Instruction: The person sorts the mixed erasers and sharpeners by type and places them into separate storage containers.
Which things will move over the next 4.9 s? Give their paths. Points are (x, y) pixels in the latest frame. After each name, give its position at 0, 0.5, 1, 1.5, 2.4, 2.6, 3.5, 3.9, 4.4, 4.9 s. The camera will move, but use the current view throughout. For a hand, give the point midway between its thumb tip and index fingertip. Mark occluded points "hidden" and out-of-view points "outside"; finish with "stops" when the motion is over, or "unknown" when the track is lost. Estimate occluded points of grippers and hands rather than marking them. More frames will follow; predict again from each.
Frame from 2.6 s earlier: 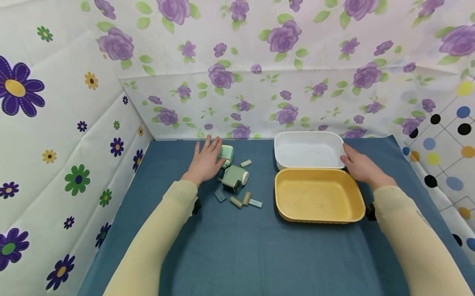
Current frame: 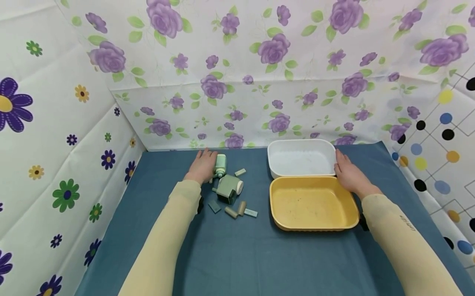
mint green crank pencil sharpener: (218, 163) (218, 163) (219, 162) (218, 162) (221, 155) (224, 152) (239, 146) (248, 148) (254, 150) (269, 152)
left hand: (213, 161) (213, 161) (213, 161) (214, 162) (218, 155) (220, 152) (236, 147) (245, 149) (251, 152) (266, 153)

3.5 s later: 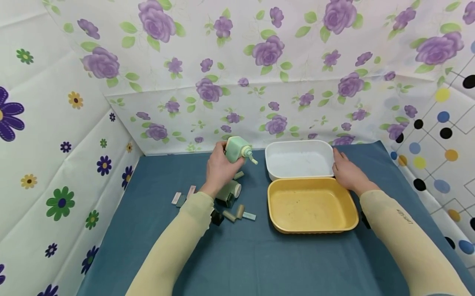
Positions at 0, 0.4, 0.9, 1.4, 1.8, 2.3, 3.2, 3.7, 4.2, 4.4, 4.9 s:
mint green crank pencil sharpener: (236, 149) (245, 151) (251, 153) (266, 154) (275, 152) (284, 157) (285, 164) (286, 165) (283, 165) stops
left hand: (233, 150) (242, 152) (248, 154) (263, 156) (272, 153) (282, 152) (283, 163) (286, 165) (280, 161) (278, 158) (279, 154)

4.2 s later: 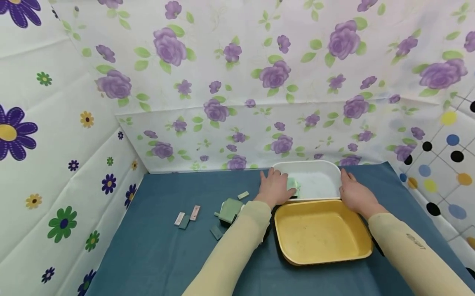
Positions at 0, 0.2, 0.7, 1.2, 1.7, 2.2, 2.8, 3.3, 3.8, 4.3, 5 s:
left hand: (287, 181) (285, 178) (286, 174) (262, 171) (245, 181) (236, 197) (236, 210) stops

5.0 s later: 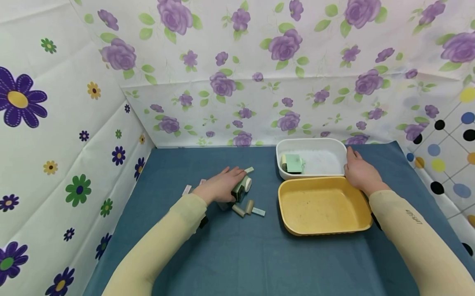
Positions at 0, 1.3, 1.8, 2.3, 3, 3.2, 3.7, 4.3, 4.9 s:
olive green crank pencil sharpener: (237, 187) (238, 188) (238, 188) (239, 188) (238, 188) (238, 188) (238, 188) (241, 185) (246, 174)
left hand: (239, 185) (239, 187) (240, 187) (240, 187) (240, 187) (240, 187) (241, 187) (242, 184) (246, 173)

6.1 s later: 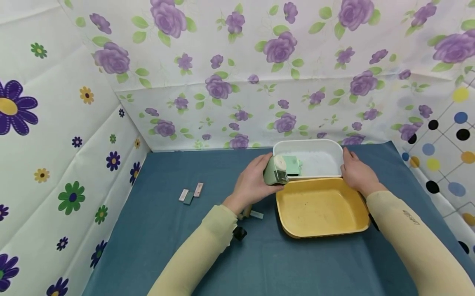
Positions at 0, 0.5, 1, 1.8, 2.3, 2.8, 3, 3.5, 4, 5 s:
olive green crank pencil sharpener: (275, 171) (290, 170) (297, 168) (310, 158) (317, 157) (319, 162) (318, 164) stops
left hand: (274, 170) (288, 168) (296, 166) (307, 156) (314, 155) (317, 158) (316, 159) (315, 159) (314, 161) (307, 156)

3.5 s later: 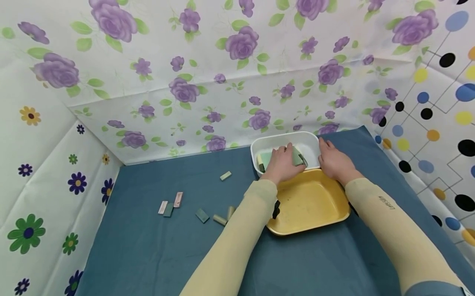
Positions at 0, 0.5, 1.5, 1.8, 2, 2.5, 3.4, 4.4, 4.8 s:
left hand: (293, 153) (293, 155) (284, 151) (265, 157) (253, 165) (218, 184) (163, 200) (160, 206) (172, 205)
right hand: (315, 146) (315, 146) (315, 146) (315, 146) (315, 146) (315, 146) (325, 164) (327, 172) (329, 171)

